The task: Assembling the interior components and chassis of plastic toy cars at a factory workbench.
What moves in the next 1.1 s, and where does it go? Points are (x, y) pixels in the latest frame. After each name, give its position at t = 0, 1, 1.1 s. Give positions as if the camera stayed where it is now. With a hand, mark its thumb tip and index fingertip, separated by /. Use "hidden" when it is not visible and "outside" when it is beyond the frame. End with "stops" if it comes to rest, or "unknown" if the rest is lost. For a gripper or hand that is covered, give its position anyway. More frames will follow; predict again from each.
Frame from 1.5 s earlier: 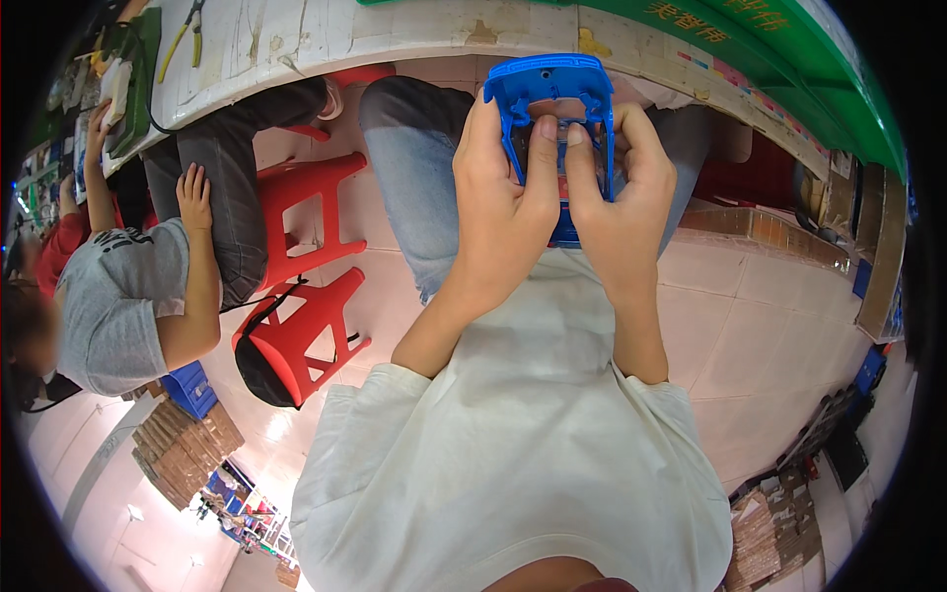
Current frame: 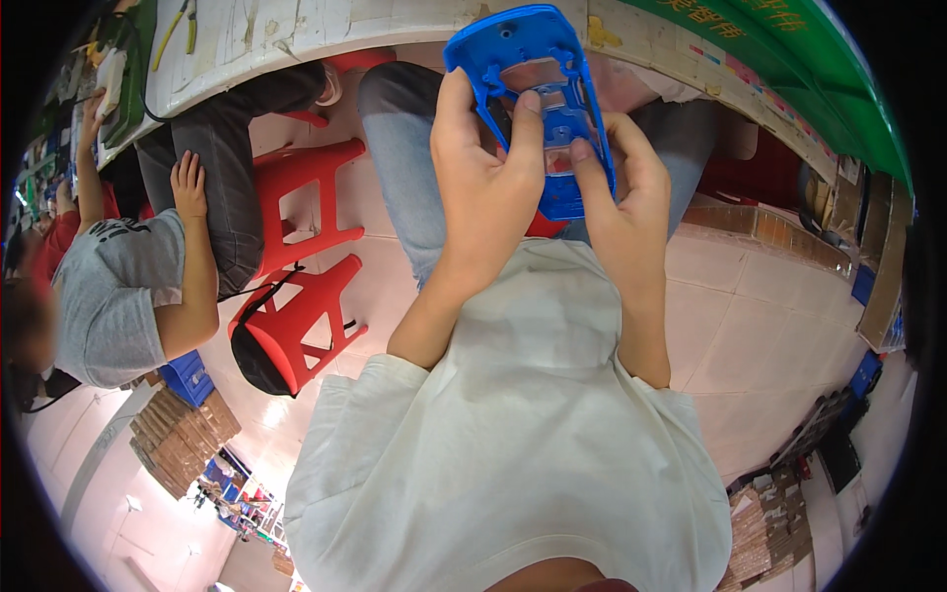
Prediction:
blue plastic toy car body shell: (539, 110) (560, 106) (561, 106)
left hand: (538, 99)/(515, 67) (565, 135)/(545, 97) (566, 135)/(546, 96)
right hand: (573, 145)/(577, 131) (587, 138)/(598, 142) (588, 138)/(599, 142)

